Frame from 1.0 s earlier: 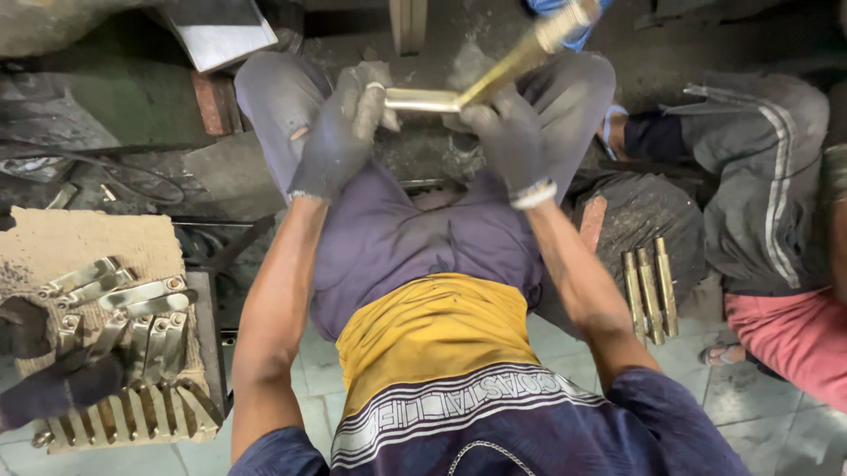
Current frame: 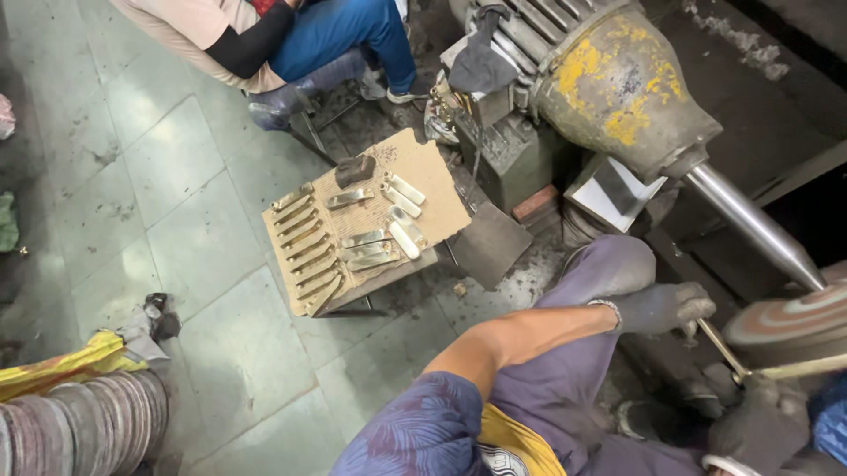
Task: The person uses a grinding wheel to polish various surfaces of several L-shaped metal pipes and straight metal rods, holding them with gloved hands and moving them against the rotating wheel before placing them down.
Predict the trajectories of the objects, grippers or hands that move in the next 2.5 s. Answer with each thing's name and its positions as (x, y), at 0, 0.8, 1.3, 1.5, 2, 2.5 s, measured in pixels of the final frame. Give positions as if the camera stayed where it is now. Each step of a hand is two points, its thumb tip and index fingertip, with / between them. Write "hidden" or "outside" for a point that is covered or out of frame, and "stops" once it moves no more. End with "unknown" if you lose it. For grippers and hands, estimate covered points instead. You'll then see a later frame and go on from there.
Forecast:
L-shaped brass pipe: (770, 373) (756, 353) (777, 358) (756, 351) (723, 403) (624, 422)
left hand: (710, 307)/(704, 315) (707, 289)/(700, 298) (725, 286)/(720, 294) (717, 282)/(706, 296) (713, 317)/(705, 329) (732, 373)/(738, 378)
right hand: (729, 347)/(739, 346) (758, 359)/(748, 357) (778, 363)/(774, 354) (763, 354)/(756, 351) (685, 389)/(704, 403) (613, 414)/(639, 431)

